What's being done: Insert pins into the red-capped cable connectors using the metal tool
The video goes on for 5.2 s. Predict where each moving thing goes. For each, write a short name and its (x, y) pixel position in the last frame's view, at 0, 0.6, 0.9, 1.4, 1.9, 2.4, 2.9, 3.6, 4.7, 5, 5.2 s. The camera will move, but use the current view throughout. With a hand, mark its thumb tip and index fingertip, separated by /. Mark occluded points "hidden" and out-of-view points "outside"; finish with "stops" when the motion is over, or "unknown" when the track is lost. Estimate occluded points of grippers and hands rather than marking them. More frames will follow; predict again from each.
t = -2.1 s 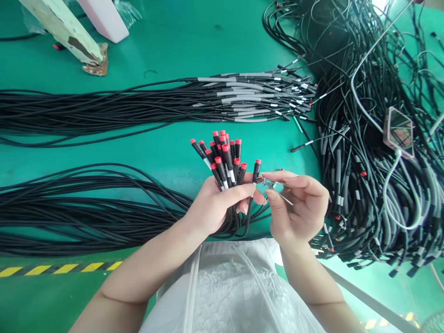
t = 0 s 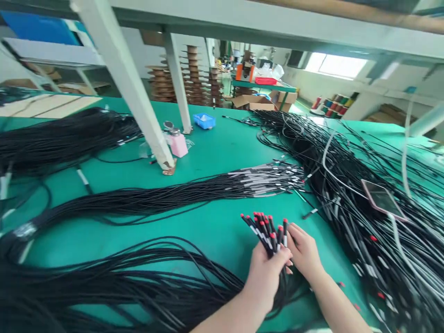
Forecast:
bundle of black cables with red caps: (269, 239) (265, 234) (267, 229) (267, 222) (262, 220) (260, 223) (261, 224) (261, 223) (264, 224) (257, 224) (256, 225)
small metal clipper tool: (289, 229) (294, 233) (294, 218) (296, 221) (294, 224) (288, 229) (291, 231) (291, 230) (297, 223) (298, 221) (293, 230)
left hand: (295, 245)/(288, 248) (293, 244)/(282, 245) (296, 243)/(283, 244) (292, 232)/(287, 233) (286, 229)/(281, 231) (284, 229)/(277, 230) (285, 229)/(281, 235) (285, 230)/(286, 236) (297, 244)/(290, 240) (288, 235)/(282, 231) (285, 234)/(278, 231)
right hand: (283, 227)/(288, 244) (291, 223)/(289, 237) (288, 216)/(289, 231) (296, 214)/(280, 218) (295, 234)/(304, 217) (290, 242)/(299, 223) (290, 238)/(299, 229) (292, 239)/(300, 227) (293, 222)/(285, 227) (297, 229)/(303, 208) (293, 241)/(303, 223)

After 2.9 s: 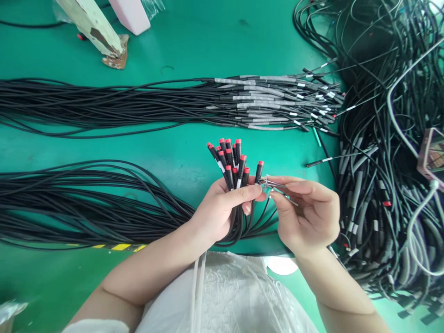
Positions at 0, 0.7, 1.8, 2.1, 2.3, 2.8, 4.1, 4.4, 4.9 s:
bundle of black cables with red caps: (233, 170) (234, 169) (238, 170) (226, 169) (224, 170) (223, 171) (227, 171) (226, 172) (223, 172)
small metal clipper tool: (275, 187) (275, 187) (291, 179) (294, 178) (280, 189) (271, 191) (275, 192) (271, 192) (268, 193)
left hand: (267, 185)/(258, 189) (267, 185)/(265, 192) (275, 207)/(269, 197) (268, 195)/(261, 185) (263, 192)/(256, 184) (266, 196)/(254, 187) (259, 191)/(255, 187) stops
right hand: (270, 195)/(289, 188) (272, 197)/(293, 188) (285, 176)/(270, 180) (286, 188)/(319, 159) (271, 201)/(305, 187) (262, 202)/(283, 192) (268, 201)/(292, 191) (261, 204)/(292, 193) (259, 206)/(288, 197)

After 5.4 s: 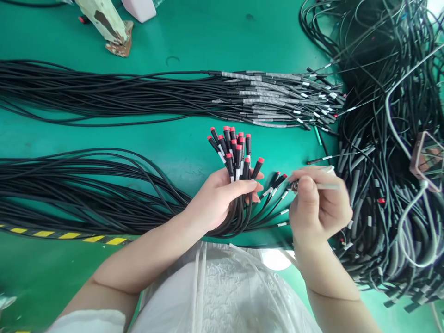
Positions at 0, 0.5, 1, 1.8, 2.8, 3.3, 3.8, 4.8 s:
small metal clipper tool: (305, 186) (295, 175) (305, 181) (278, 184) (277, 189) (297, 175) (266, 187) (279, 180)
left hand: (263, 182)/(262, 178) (270, 181)/(264, 182) (271, 181)/(266, 180) (268, 184)/(264, 184) (276, 191)/(256, 185) (267, 179)/(263, 180) (255, 167)/(253, 171) (270, 180)/(264, 185)
right hand: (294, 179)/(296, 174) (291, 167)/(274, 179) (294, 188)/(331, 163) (270, 193)/(291, 182) (270, 198)/(292, 189) (280, 180)/(275, 186) (257, 195)/(271, 211) (270, 194)/(301, 178)

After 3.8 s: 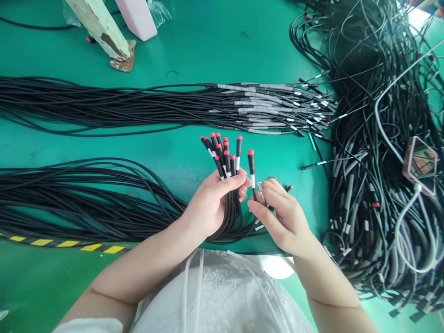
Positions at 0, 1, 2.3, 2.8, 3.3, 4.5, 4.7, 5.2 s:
bundle of black cables with red caps: (225, 166) (235, 168) (236, 169) (237, 170) (239, 171) (231, 170) stops
small metal clipper tool: (260, 193) (272, 187) (271, 192) (274, 191) (277, 184) (271, 192) (272, 192) (281, 191)
left hand: (249, 174)/(248, 178) (263, 187)/(257, 192) (260, 190)/(257, 196) (262, 191)/(259, 190) (265, 193)/(258, 188) (266, 195)/(259, 190) (268, 197)/(258, 190) (265, 190)/(258, 190)
right hand: (252, 201)/(266, 217) (264, 200)/(291, 185) (265, 201)/(288, 191) (268, 197)/(287, 190) (261, 193)/(265, 202) (269, 203)/(297, 184) (268, 203)/(292, 189) (274, 203)/(303, 189)

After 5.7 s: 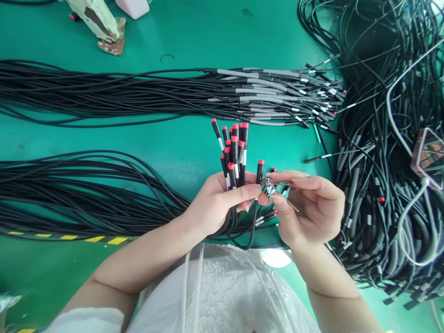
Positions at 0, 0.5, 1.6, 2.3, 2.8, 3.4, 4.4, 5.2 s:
bundle of black cables with red caps: (234, 162) (233, 159) (231, 164) (233, 162) (234, 164) (234, 165) (234, 165) (244, 168)
small metal clipper tool: (276, 187) (297, 181) (265, 204) (279, 181) (275, 181) (287, 184) (302, 186) (289, 183)
left hand: (267, 185)/(262, 187) (255, 173)/(264, 172) (264, 180)/(257, 175) (262, 181)/(261, 178) (264, 183)/(259, 188) (262, 184)/(264, 178) (263, 184)/(267, 180) (266, 189)/(271, 178)
right hand: (272, 196)/(297, 185) (276, 186)/(276, 189) (253, 212)/(263, 225) (270, 195)/(303, 177) (270, 193)/(294, 182) (274, 196)/(315, 175) (287, 186)/(300, 178) (270, 185)/(268, 198)

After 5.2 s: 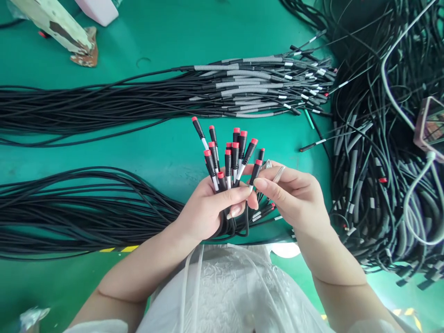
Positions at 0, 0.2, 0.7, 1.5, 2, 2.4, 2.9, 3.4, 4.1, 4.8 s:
bundle of black cables with red caps: (228, 167) (225, 166) (218, 165) (222, 165) (213, 162) (210, 161) (208, 166) (206, 168) (211, 168) (211, 168)
small metal clipper tool: (275, 178) (283, 173) (266, 178) (264, 177) (248, 187) (257, 184) (254, 210) (268, 194) (260, 191) (258, 189)
left hand: (252, 187)/(258, 174) (254, 185)/(255, 176) (252, 185)/(243, 181) (249, 180)/(247, 178) (237, 182)/(236, 171) (236, 171)/(231, 174) (247, 191)/(248, 184) (247, 192)/(247, 185) (248, 193)/(249, 190) (244, 188)/(247, 196)
right hand: (255, 183)/(256, 196) (271, 173)/(261, 178) (262, 193)/(292, 172) (264, 186)/(281, 172) (237, 196)/(251, 211) (247, 192)/(262, 213) (245, 220)/(259, 241) (267, 203)/(310, 173) (259, 199)/(277, 196) (252, 201)/(278, 188)

